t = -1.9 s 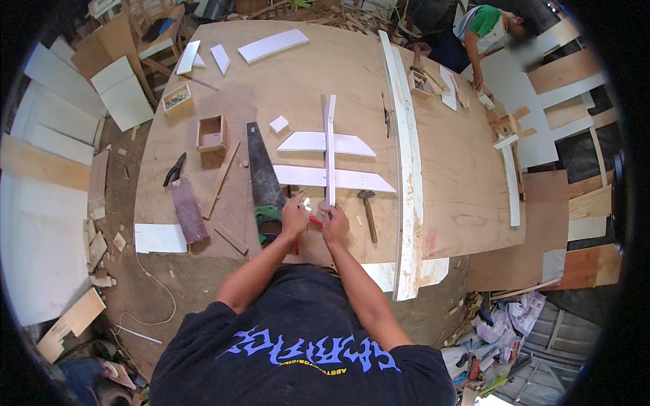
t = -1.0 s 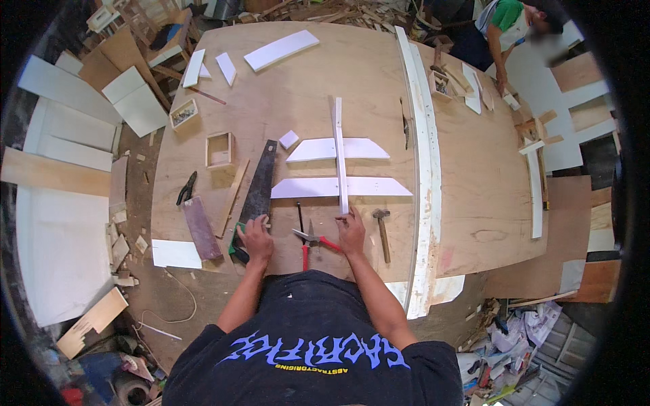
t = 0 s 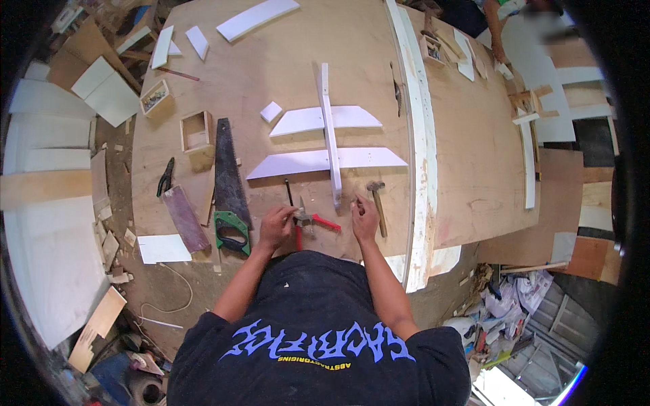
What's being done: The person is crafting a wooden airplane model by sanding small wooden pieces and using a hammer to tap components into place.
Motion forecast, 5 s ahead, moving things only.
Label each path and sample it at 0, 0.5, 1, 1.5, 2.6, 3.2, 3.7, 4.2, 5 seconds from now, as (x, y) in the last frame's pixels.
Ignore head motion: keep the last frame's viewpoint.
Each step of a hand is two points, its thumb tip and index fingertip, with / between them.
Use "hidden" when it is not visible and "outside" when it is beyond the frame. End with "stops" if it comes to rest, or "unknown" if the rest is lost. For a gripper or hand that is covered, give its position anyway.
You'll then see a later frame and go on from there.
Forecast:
white wooden airplane model: (331, 140) (331, 140) (331, 140) (331, 140) (328, 133) (338, 136) (324, 151) (319, 169) (322, 172)
wooden-handled hammer: (379, 205) (367, 189) (328, 174) (324, 170) (372, 208) stops
small white wooden strip: (295, 211) (299, 178) (298, 165) (297, 166) (309, 201) (299, 207) (302, 198) (277, 199) (325, 180)
small white wooden strip: hidden hidden hidden hidden (310, 208) (303, 214) (305, 209) (281, 210) (329, 187)
left hand: (290, 216)/(294, 208) (291, 183)/(293, 176) (291, 171)/(294, 163) (290, 172)/(293, 165) (303, 212)/(303, 203) (295, 218)/(293, 207) (293, 216)/(290, 197) (268, 218)/(265, 197) (313, 192)/(312, 172)
right hand: (354, 204)/(359, 194) (362, 199)/(367, 188) (336, 188)/(327, 168) (334, 186)/(325, 165) (329, 192)/(337, 183) (347, 178)/(357, 163) (334, 158)/(349, 151) (330, 167)/(347, 159) (315, 184)/(331, 162)

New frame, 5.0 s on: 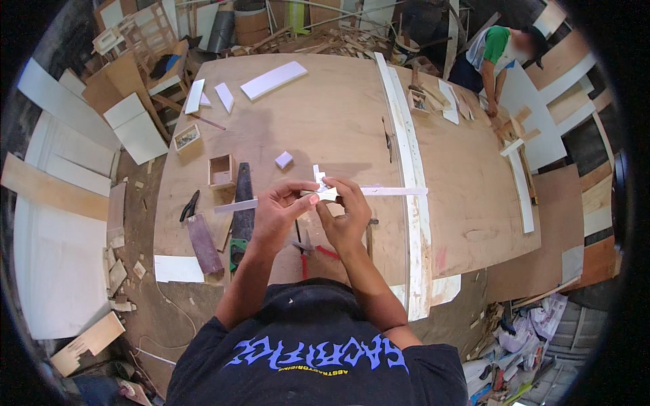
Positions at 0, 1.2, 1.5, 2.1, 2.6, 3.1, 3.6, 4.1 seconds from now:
white wooden airplane model: (321, 187) (344, 225) (345, 232) (332, 179) (320, 175) stops
small white wooden strip: (323, 191) (312, 260) (326, 273) (298, 266) (282, 273) (294, 282) (276, 310) (223, 292)
small white wooden strip: (326, 196) (311, 263) (325, 276) (299, 276) (281, 276) (261, 284) (243, 291) (225, 297)
left hand: (314, 198)/(314, 186) (302, 264)/(303, 260) (316, 276)/(318, 271) (290, 268)/(291, 266) (274, 277)/(275, 277) (286, 287)/(288, 285) (274, 318)/(273, 313) (220, 300)/(220, 295)
right hand: (316, 198)/(327, 178) (369, 264)/(383, 262) (367, 272)/(374, 260) (349, 214)/(355, 205) (331, 216)/(336, 205) (302, 281)/(301, 269) (280, 315)/(281, 308) (223, 321)/(222, 310)

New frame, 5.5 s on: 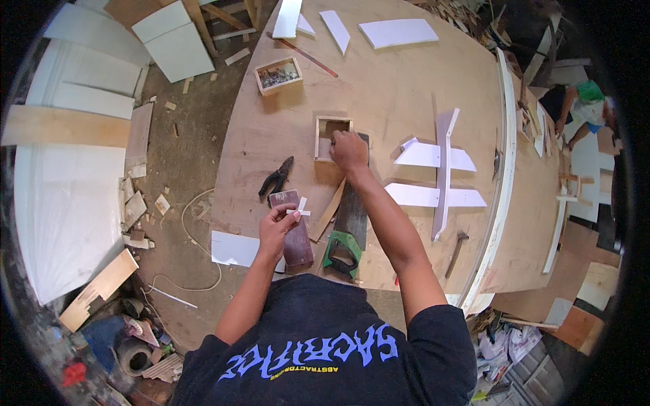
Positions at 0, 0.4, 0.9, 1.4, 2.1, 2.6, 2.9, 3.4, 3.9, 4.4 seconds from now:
small white wooden strip: (302, 206) (324, 231) (369, 277) (419, 270) (428, 276) stops
small white wooden strip: (302, 213) (326, 238) (369, 278) (417, 273) (425, 277) (425, 281) (427, 280) (429, 277) (428, 277) hidden
small metal nail: hidden (348, 241) (378, 281) (422, 270) hidden hidden hidden hidden hidden hidden
left hand: (296, 213)/(294, 206) (321, 239)/(323, 230) (367, 278)/(367, 273) (415, 272)/(415, 267) (420, 280)/(423, 273) (420, 283)/(425, 275) stops
right hand: (335, 142)/(336, 141) (354, 242)/(352, 237) (381, 285)/(382, 280) (423, 274)/(423, 271) (428, 279)/(432, 275) stops

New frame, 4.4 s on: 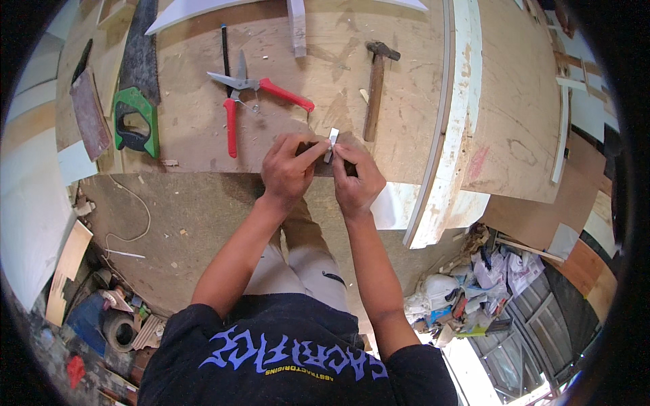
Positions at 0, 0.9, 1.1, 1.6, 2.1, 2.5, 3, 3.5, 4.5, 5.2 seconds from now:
small white wooden strip: hidden hidden hidden (333, 145) (323, 135) (325, 139) (337, 151) (336, 150) (337, 148) (332, 147)
left hand: (313, 154)/(326, 142) (319, 153)/(327, 141) (319, 154)/(325, 142) (316, 154)/(321, 142) (310, 149)/(311, 135) (312, 151)/(314, 138) (320, 158)/(326, 146) (319, 158)/(325, 142) (317, 157)/(327, 141) (313, 153)/(319, 131)
right hand: (336, 153)/(341, 149) (331, 155)/(336, 152) (335, 155)/(339, 151) (344, 157)/(350, 152) (337, 160)/(341, 156) (336, 159)/(343, 155) (347, 160)/(352, 156) (337, 161)/(344, 155) (339, 157)/(342, 151) (342, 159)/(352, 156)

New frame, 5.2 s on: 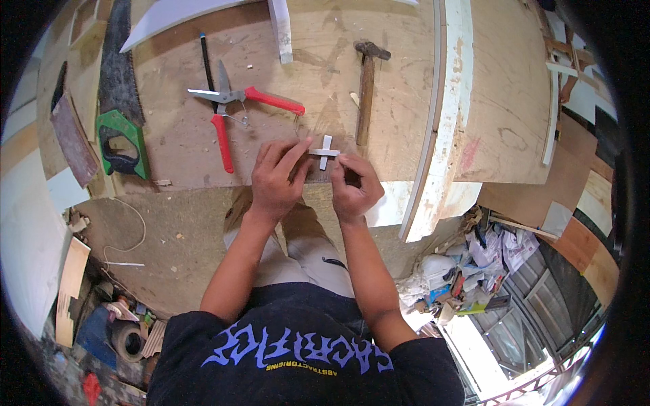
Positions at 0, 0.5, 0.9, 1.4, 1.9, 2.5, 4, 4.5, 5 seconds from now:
wooden-handled hammer: (367, 91) (367, 91) (367, 91) (367, 91) (367, 91) (367, 91) (343, 141) stops
small metal nail: (337, 157) (339, 157) (333, 158) (328, 156) (327, 157) (333, 177) (320, 157) stops
left hand: (305, 159)/(310, 138) (306, 162)/(316, 145) (305, 163)/(317, 146) (308, 164)/(317, 147) (310, 161)/(319, 145) (321, 184)/(328, 171) (311, 166)/(316, 159) stops
right hand: (335, 162)/(344, 159) (339, 161)/(347, 159) (333, 162)/(340, 159) (332, 162)/(336, 158) (332, 161)/(334, 157) (332, 185)/(337, 178) (332, 162)/(349, 150) stops

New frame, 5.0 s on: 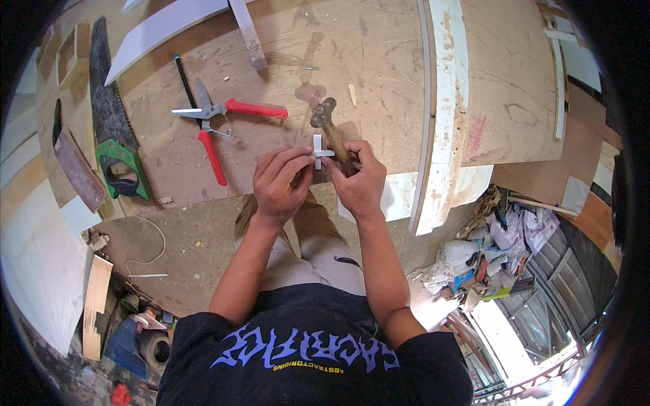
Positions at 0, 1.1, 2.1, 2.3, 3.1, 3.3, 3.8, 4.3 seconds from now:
wooden-handled hammer: (335, 139) (362, 135) (360, 136) (358, 135) (341, 190) (341, 190) (345, 193) (346, 189)
right hand: (326, 161)/(341, 149) (344, 150)/(353, 146) (345, 152)/(352, 148) (343, 153)/(351, 147) (335, 207)/(346, 179) (336, 206)/(348, 177) (337, 208)/(347, 183) (341, 204)/(347, 182)

